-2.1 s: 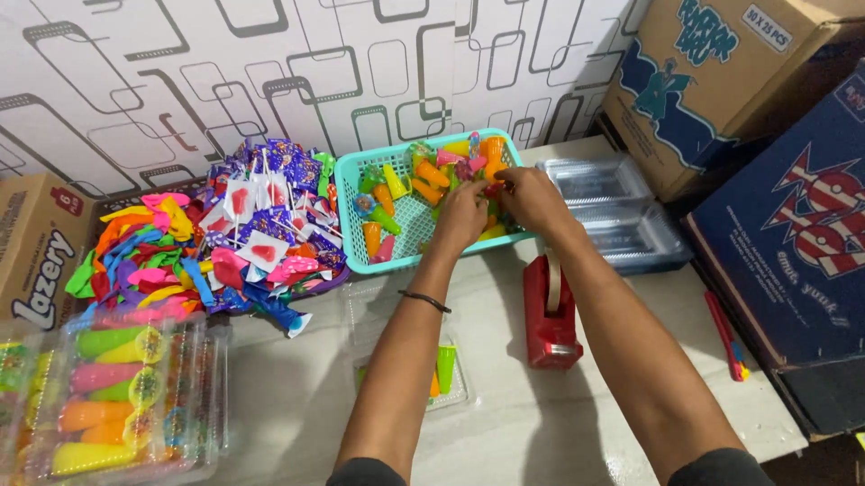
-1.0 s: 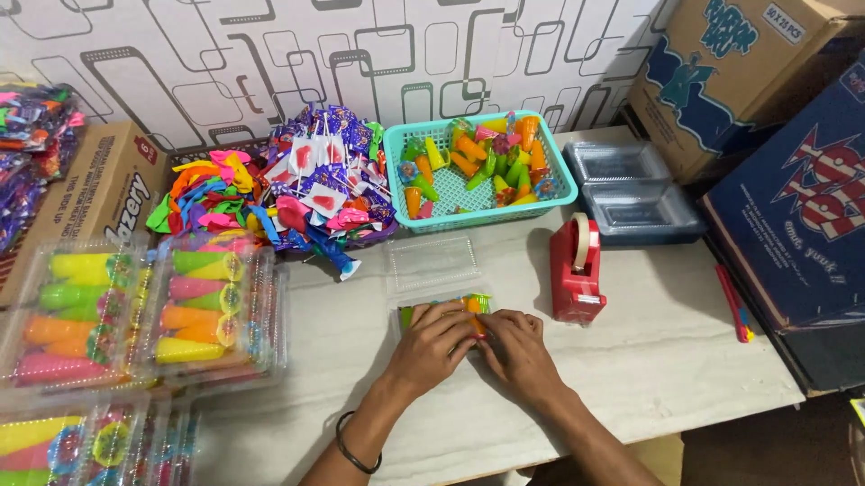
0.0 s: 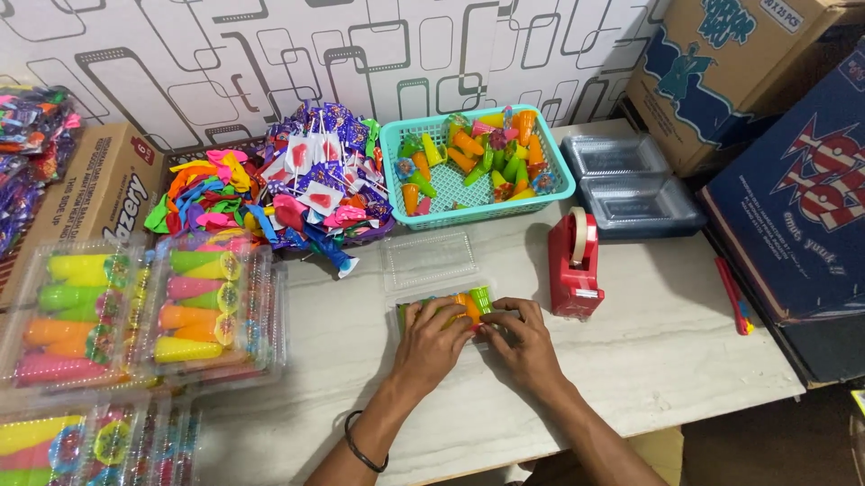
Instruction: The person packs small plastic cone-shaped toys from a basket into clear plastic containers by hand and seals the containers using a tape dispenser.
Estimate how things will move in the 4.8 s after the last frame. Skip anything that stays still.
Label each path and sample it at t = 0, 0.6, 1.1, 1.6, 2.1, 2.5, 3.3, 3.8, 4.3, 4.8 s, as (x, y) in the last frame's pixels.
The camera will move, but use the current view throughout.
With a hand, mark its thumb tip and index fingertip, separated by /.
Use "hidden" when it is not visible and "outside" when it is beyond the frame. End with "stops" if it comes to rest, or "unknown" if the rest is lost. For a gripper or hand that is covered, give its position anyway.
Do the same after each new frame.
orange plastic cone toy: (470, 309) (482, 323) (482, 323) (482, 323) (482, 323) (479, 312) (464, 247) stops
clear plastic clamshell container: (441, 304) (441, 304) (451, 316) (456, 318) (458, 325) (453, 316) (442, 251) stops
left hand: (473, 329)/(470, 324) (395, 286)/(386, 269) (402, 309)/(379, 282) (400, 304)/(397, 276) (399, 307)/(401, 295) (407, 310)/(399, 300) (405, 283)/(395, 259) (416, 287)/(388, 245) (427, 292)/(383, 253) (564, 307)/(570, 282)
right hand: (486, 328)/(483, 320) (500, 294)/(508, 272) (497, 297)/(491, 280) (505, 287)/(500, 263) (511, 288)/(501, 267) (504, 287)/(494, 275) (483, 269)/(489, 241) (478, 272)/(499, 230) (495, 295)/(527, 248) (600, 280)/(596, 283)

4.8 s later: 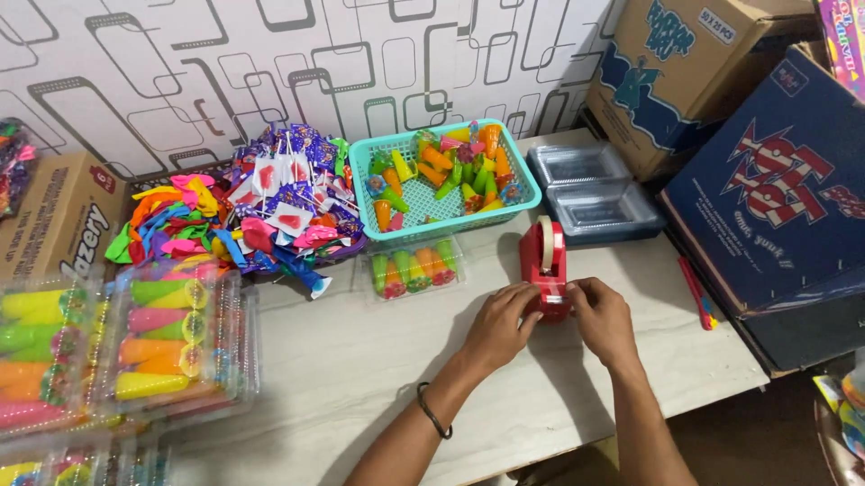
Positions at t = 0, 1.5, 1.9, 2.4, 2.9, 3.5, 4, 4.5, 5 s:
strip of clear tape: hidden (553, 286) (553, 292) (572, 325) (467, 265) (463, 283) (397, 303) stops
left hand: (537, 314)/(541, 290) (537, 302)/(539, 286) (539, 303)/(539, 286) (496, 299)/(501, 287) (383, 285)/(368, 262) (377, 304)/(371, 275) (384, 309)/(378, 278) stops
right hand: (570, 285)/(567, 289) (559, 297)/(556, 310) (559, 298)/(558, 310) (583, 331)/(579, 319) (454, 264)/(494, 227) (458, 285)/(486, 242) (406, 311)/(406, 305) (403, 317)/(420, 293) (405, 309)/(425, 291)

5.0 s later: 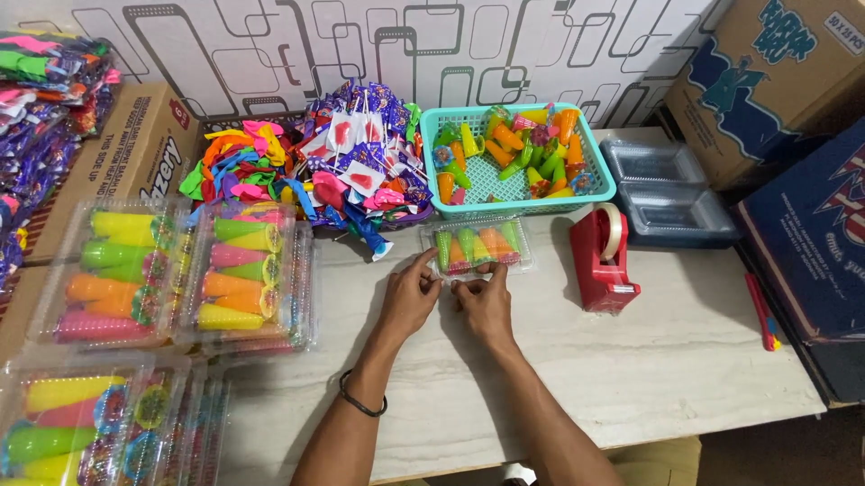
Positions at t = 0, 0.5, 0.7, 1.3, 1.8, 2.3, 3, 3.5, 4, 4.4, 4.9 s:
strip of clear tape: hidden hidden hidden hidden hidden hidden (619, 276) (619, 277) (622, 286) (621, 290) (617, 295)
left hand: (439, 284)/(436, 249) (439, 284)/(438, 249) (440, 283)/(439, 249) (439, 282)/(436, 249) (435, 280)/(435, 249) (444, 268)/(436, 244) (605, 296)/(606, 282) stops
right hand: (460, 285)/(480, 270) (467, 286)/(476, 277) (460, 283)/(454, 269) (457, 281)/(458, 284) (455, 283)/(456, 284) (517, 343)/(512, 330) (623, 274)/(621, 279) (624, 275)/(618, 284) (636, 285)/(627, 292) (629, 293)/(624, 309) (626, 297)/(620, 313)

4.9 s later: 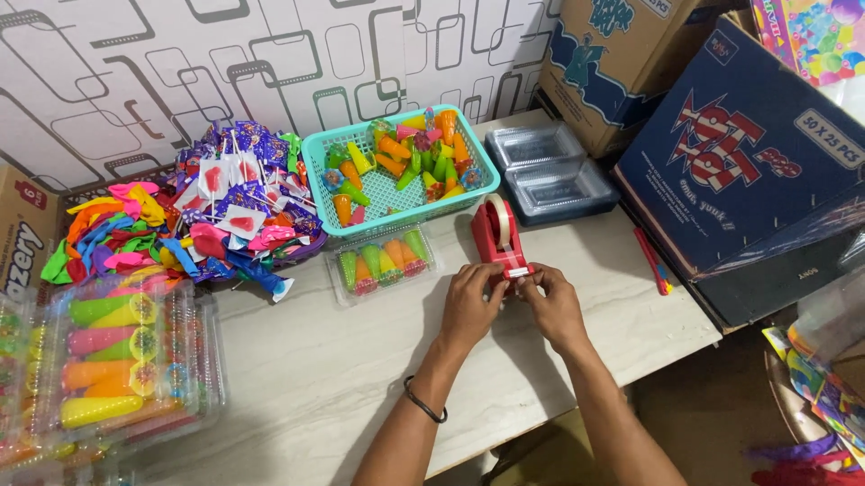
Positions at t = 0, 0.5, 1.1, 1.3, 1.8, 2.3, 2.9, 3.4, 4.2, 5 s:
strip of clear tape: (516, 278) (513, 299) (449, 295) (433, 279) (431, 272) (436, 269) (432, 273) (424, 271) hidden hidden
left hand: (506, 283)/(504, 270) (490, 283)/(492, 268) (405, 278)/(400, 260) (406, 276)/(401, 260) (407, 276)/(402, 260) (407, 277)/(402, 260) (406, 277)/(401, 261) (406, 276)/(400, 259) (369, 256)/(366, 252) (345, 275)/(315, 258)
right hand: (522, 279)/(522, 295) (520, 288)/(518, 293) (452, 301)/(451, 300) (434, 287)/(434, 283) (432, 284)/(444, 258) (431, 276)/(444, 258) (437, 278)/(442, 269) (432, 279)/(432, 277) (441, 258)/(448, 248) (436, 269)/(436, 259)

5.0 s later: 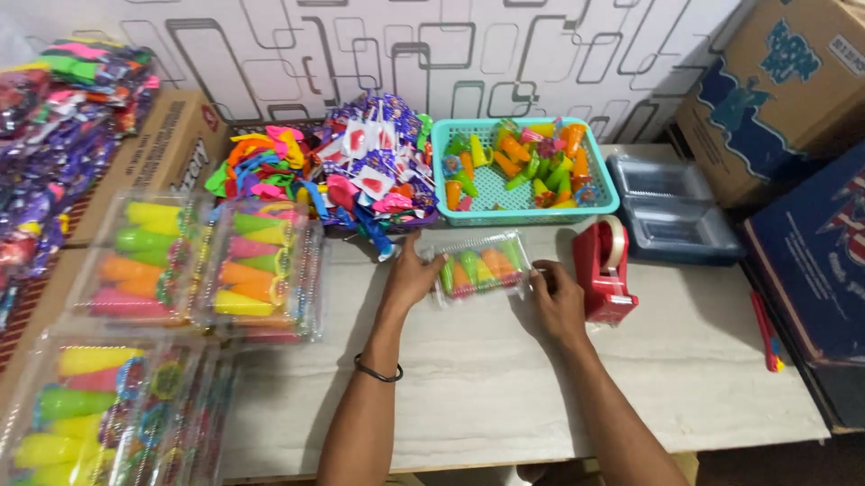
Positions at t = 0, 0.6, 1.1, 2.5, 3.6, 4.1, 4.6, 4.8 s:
orange plastic cone toy: (503, 265) (455, 309) (345, 377) (261, 386) hidden hidden hidden hidden
clear plastic clamshell container: (478, 267) (433, 323) (338, 409) (269, 385) stops
left hand: (447, 256)/(420, 233) (394, 337)/(383, 323) (291, 460)/(287, 451) outside/(273, 457) (523, 268)/(512, 222) (639, 208)/(633, 208) (629, 208)/(624, 207) (632, 198)/(631, 202)
right hand: (533, 273)/(533, 265) (480, 311)/(477, 300) (368, 365)/(366, 346) (305, 424)/(282, 393) (644, 223)/(678, 184) (693, 218)/(704, 214) (718, 211)/(721, 201) (722, 213)/(724, 201)

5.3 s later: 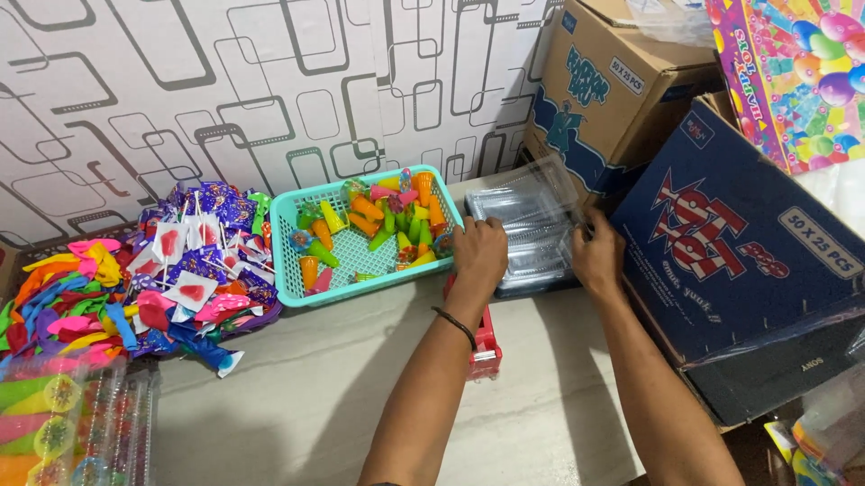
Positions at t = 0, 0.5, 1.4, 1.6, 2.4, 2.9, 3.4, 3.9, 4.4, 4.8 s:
clear plastic clamshell container: (530, 220) (536, 176) (358, 396) (356, 377) (364, 374) stops
yellow plastic cone toy: hidden hidden (415, 269) (415, 269) (415, 269) (415, 269) (414, 262) (414, 256) (322, 399) (311, 415)
left hand: (492, 237)/(489, 221) (480, 213)/(471, 167) (313, 404)/(310, 382) (311, 388)/(311, 370) (315, 386)/(315, 367) (310, 372)/(294, 343) (414, 262)/(416, 262) (405, 257)/(409, 247) (319, 403)/(322, 368) (301, 398)/(310, 388)
right hand: (581, 228)/(583, 209) (594, 208)/(607, 186) (406, 380)/(399, 353) (401, 369)/(394, 345) (398, 366)/(392, 335) (396, 369)/(396, 317) (431, 254)/(437, 252) (427, 254)/(424, 246) (338, 385)/(325, 371) (311, 449)/(312, 400)

